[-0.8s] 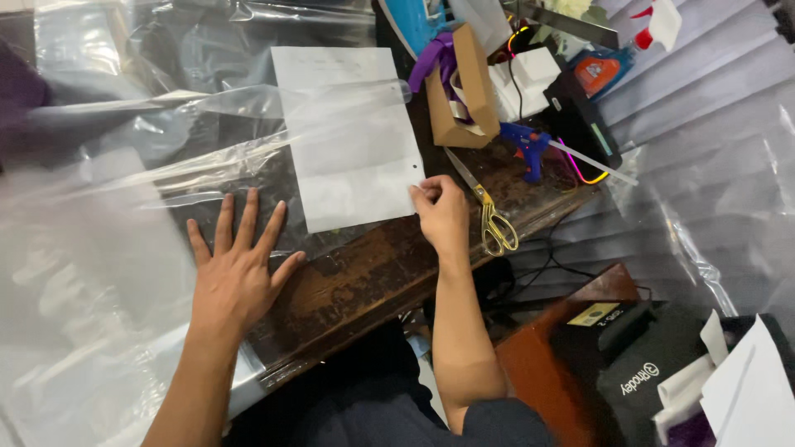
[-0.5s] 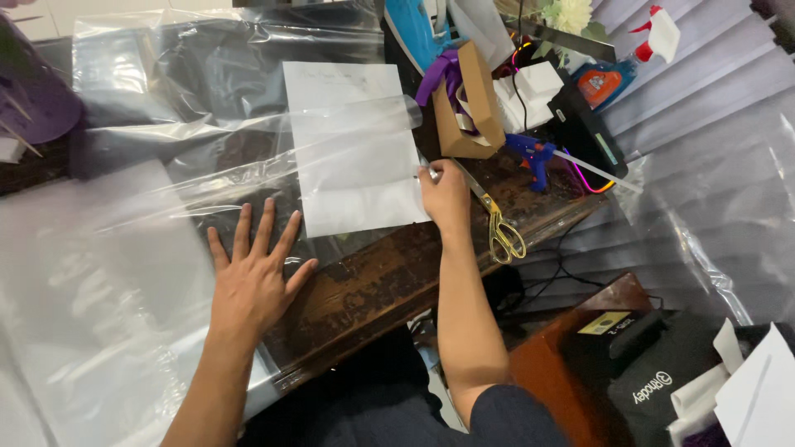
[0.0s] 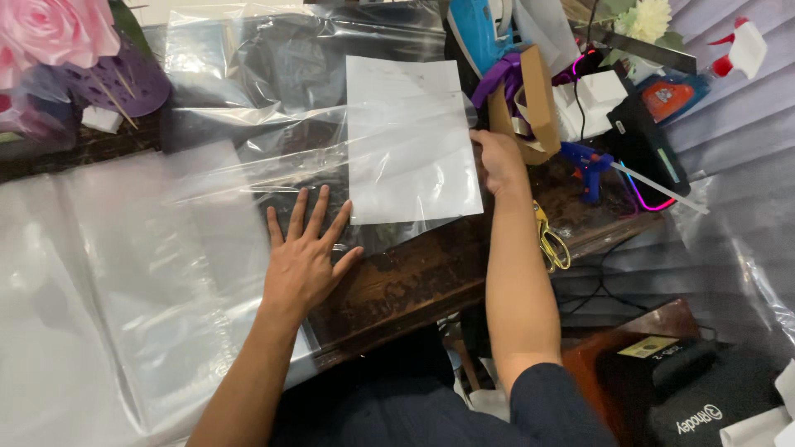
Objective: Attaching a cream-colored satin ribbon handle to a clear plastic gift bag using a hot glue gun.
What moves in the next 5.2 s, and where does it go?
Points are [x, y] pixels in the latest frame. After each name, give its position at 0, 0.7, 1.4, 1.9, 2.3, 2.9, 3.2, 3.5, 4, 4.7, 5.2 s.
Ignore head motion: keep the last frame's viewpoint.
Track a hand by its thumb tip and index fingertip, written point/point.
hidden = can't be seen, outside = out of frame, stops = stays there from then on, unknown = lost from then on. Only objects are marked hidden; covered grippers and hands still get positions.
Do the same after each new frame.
white hole-punched paper sheet: [412, 139] [581, 114] [416, 158] [416, 186] [428, 204] [449, 279] [420, 332] [395, 283] [389, 244] [361, 212] [357, 203]
clear plastic gift bag: [329, 178] [321, 174] [231, 175] [285, 192] [298, 204] [319, 198] [330, 174] [328, 170] [325, 179] [322, 191] [322, 185]
left hand: [362, 250]/[350, 205] [358, 249]/[347, 203] [336, 245]/[331, 220] [324, 280]/[323, 243] [307, 254]/[302, 252] [292, 243]/[315, 201] [286, 194]/[310, 155] [309, 220]/[337, 198] [304, 248]/[328, 234] [311, 289]/[323, 264] [289, 278]/[303, 265]
right hand: [471, 131]/[468, 139] [641, 158]/[651, 130] [460, 232]/[473, 201] [455, 224]/[466, 205] [481, 225]/[484, 208] [493, 243]/[482, 226] [456, 270]/[442, 268] [461, 261]/[456, 254] [441, 264]/[438, 261] [405, 260]/[402, 264] [440, 238]/[438, 246]

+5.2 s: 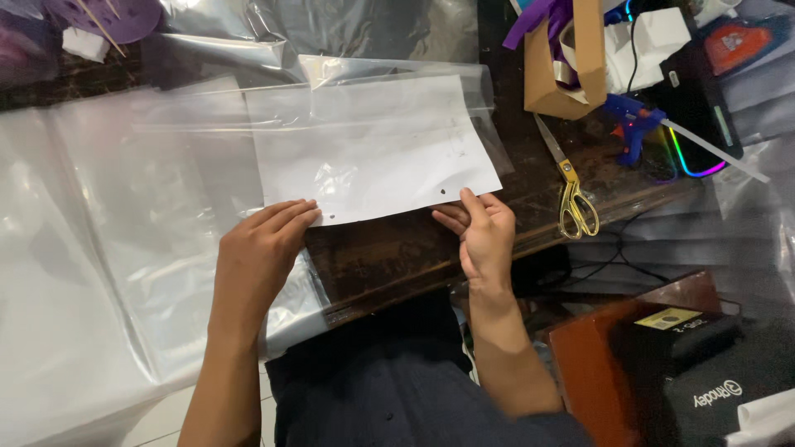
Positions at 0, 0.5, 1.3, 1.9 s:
white hole-punched paper sheet: [375, 150] [361, 142] [333, 162] [335, 154]
clear plastic gift bag: [338, 128] [323, 125] [338, 127] [355, 123]
left hand: [302, 230]/[316, 216] [289, 225]/[273, 188] [287, 248]/[255, 211] [357, 229]/[341, 178]
right hand: [464, 193]/[461, 202] [451, 180]/[451, 185] [461, 178]/[455, 199] [512, 174]/[511, 184]

